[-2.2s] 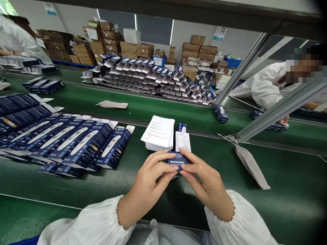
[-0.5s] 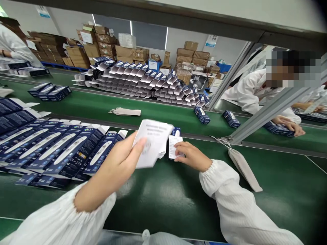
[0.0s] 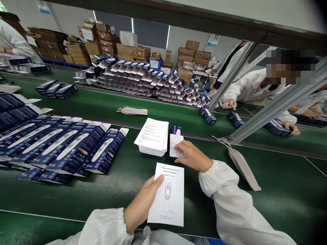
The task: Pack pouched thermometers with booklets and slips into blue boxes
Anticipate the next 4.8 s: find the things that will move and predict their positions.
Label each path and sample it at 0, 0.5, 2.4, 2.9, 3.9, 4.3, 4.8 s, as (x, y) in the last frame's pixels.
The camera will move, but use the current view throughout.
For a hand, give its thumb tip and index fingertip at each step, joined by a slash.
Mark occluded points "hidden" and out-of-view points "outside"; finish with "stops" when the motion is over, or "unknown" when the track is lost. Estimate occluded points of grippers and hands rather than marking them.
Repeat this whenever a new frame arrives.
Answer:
white instruction booklet: (168, 194) (171, 194) hidden (183, 186) (135, 158) (138, 172) (152, 157)
stamped paper slip: (176, 145) (175, 145) hidden (175, 176) hidden hidden hidden
thermometer in grey pouch: (134, 111) (134, 111) (183, 106) (199, 143) (148, 161) (144, 154) (163, 139)
blue thermometer box: (106, 151) (106, 151) (106, 151) (106, 151) (106, 151) (106, 151) (128, 141)
right hand: (177, 160)/(175, 152) (177, 160)/(177, 154) (192, 111)/(187, 104) (202, 154)/(192, 138) (157, 175)/(165, 147) (144, 172)/(146, 157) (155, 158)/(161, 143)

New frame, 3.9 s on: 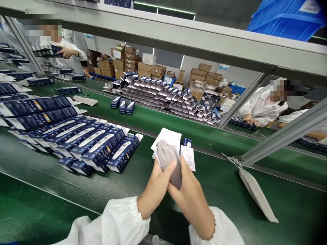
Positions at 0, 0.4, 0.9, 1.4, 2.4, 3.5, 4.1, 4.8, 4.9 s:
white instruction booklet: (157, 158) (160, 170) (174, 160) (221, 155) hidden hidden hidden hidden hidden
thermometer in grey pouch: (169, 162) (165, 154) (182, 143) (239, 126) (185, 159) hidden hidden hidden hidden
blue thermometer box: (124, 152) (124, 152) (148, 144) (182, 163) (178, 164) (186, 165) (196, 174) (217, 126) (217, 126)
left hand: (173, 161)/(166, 146) (150, 148)/(153, 139) (144, 159)/(131, 140) (182, 173)/(174, 150) (181, 171)/(180, 153) (182, 172)/(186, 168) (185, 181)/(187, 154) (173, 144)/(176, 142) (177, 141)/(176, 137)
right hand: (172, 177)/(182, 153) (162, 172)/(164, 160) (173, 161)/(177, 149) (218, 153)/(214, 147) (197, 158)/(189, 154) (191, 173)/(190, 165) (200, 182)/(201, 167) (206, 141)/(204, 140) (198, 151)/(197, 147)

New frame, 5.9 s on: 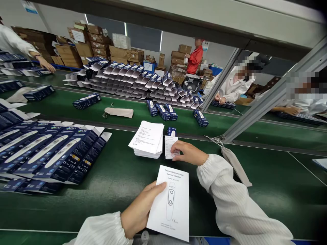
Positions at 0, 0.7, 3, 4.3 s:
white instruction booklet: (170, 201) (175, 182) (186, 179) (227, 209)
stamped paper slip: (171, 147) (172, 174) (175, 173) (220, 214)
thermometer in grey pouch: (119, 112) (119, 112) (195, 137) (247, 194)
left hand: (168, 182)/(173, 182) (168, 164)/(174, 167) (181, 179)/(189, 180) (218, 196)/(222, 199)
right hand: (174, 159)/(172, 154) (172, 178)/(177, 183) (202, 143)/(200, 139) (259, 190)/(235, 173)

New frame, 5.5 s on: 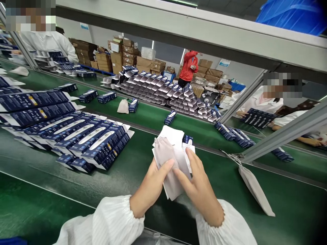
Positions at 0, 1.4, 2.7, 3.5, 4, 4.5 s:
white instruction booklet: (178, 163) (176, 169) (186, 149) hidden hidden hidden
thermometer in grey pouch: (168, 165) (186, 154) (197, 143) (178, 165) hidden hidden
blue thermometer box: (117, 149) (132, 167) (176, 167) (172, 171) (178, 167) (180, 170)
left hand: (172, 159)/(167, 145) (139, 160)/(139, 156) (183, 171)/(178, 151) (173, 172)/(172, 154) (175, 172)/(179, 155) (175, 178)/(181, 170)
right hand: (174, 173)/(181, 151) (176, 169)/(178, 160) (184, 157)/(188, 148) (193, 160)/(184, 152) (184, 167)/(183, 154) (185, 178)/(184, 167)

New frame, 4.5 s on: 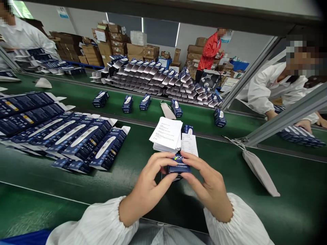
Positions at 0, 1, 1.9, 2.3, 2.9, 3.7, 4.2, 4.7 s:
blue thermometer box: (178, 164) (213, 118) (230, 113) (230, 113) (230, 113) hidden hidden hidden
white instruction booklet: (167, 133) (166, 129) (175, 126) (192, 181) (205, 183) (209, 199) (253, 199) (206, 186)
stamped paper slip: (190, 144) (190, 144) (195, 144) (207, 143) (211, 175) (225, 191) (285, 204) (226, 194)
thermometer in grey pouch: (168, 111) (168, 111) (168, 111) (168, 111) (200, 112) (226, 158) (270, 179) (229, 151)
left hand: (173, 173)/(178, 165) (178, 147)/(176, 134) (176, 125)/(178, 125) (189, 164)/(193, 166) (202, 173)/(204, 172) (209, 178)/(212, 181) (243, 192)/(247, 201) (204, 165)/(207, 163)
right hand: (183, 173)/(182, 161) (227, 119)/(224, 123) (191, 161)/(192, 159) (202, 153)/(202, 159) (200, 118)/(202, 115) (225, 167)/(226, 158) (275, 191)/(256, 173) (219, 164)/(212, 154)

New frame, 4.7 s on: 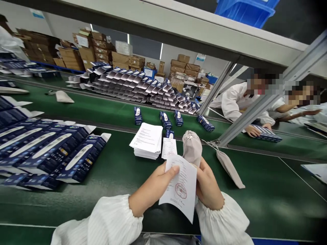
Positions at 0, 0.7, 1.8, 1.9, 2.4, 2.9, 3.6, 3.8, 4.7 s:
white instruction booklet: (180, 185) (151, 159) (156, 162) (162, 160) (192, 136) (161, 149) hidden hidden hidden
thermometer in grey pouch: (192, 150) (142, 169) (168, 145) (173, 145) (212, 120) (176, 141) (162, 158) hidden hidden
blue thermometer box: (83, 158) (83, 158) (138, 167) (144, 168) (160, 166) (154, 163) (160, 164) (160, 158) (159, 160)
left hand: (178, 166)/(182, 164) (145, 161)/(142, 147) unknown
right hand: (190, 163)/(185, 155) (146, 176)/(152, 153) (153, 165)/(156, 155) (159, 163)/(162, 152) (187, 140)/(189, 134) (176, 147)/(179, 127) (170, 154)/(164, 147) (162, 157)/(160, 147) (167, 168)/(164, 164)

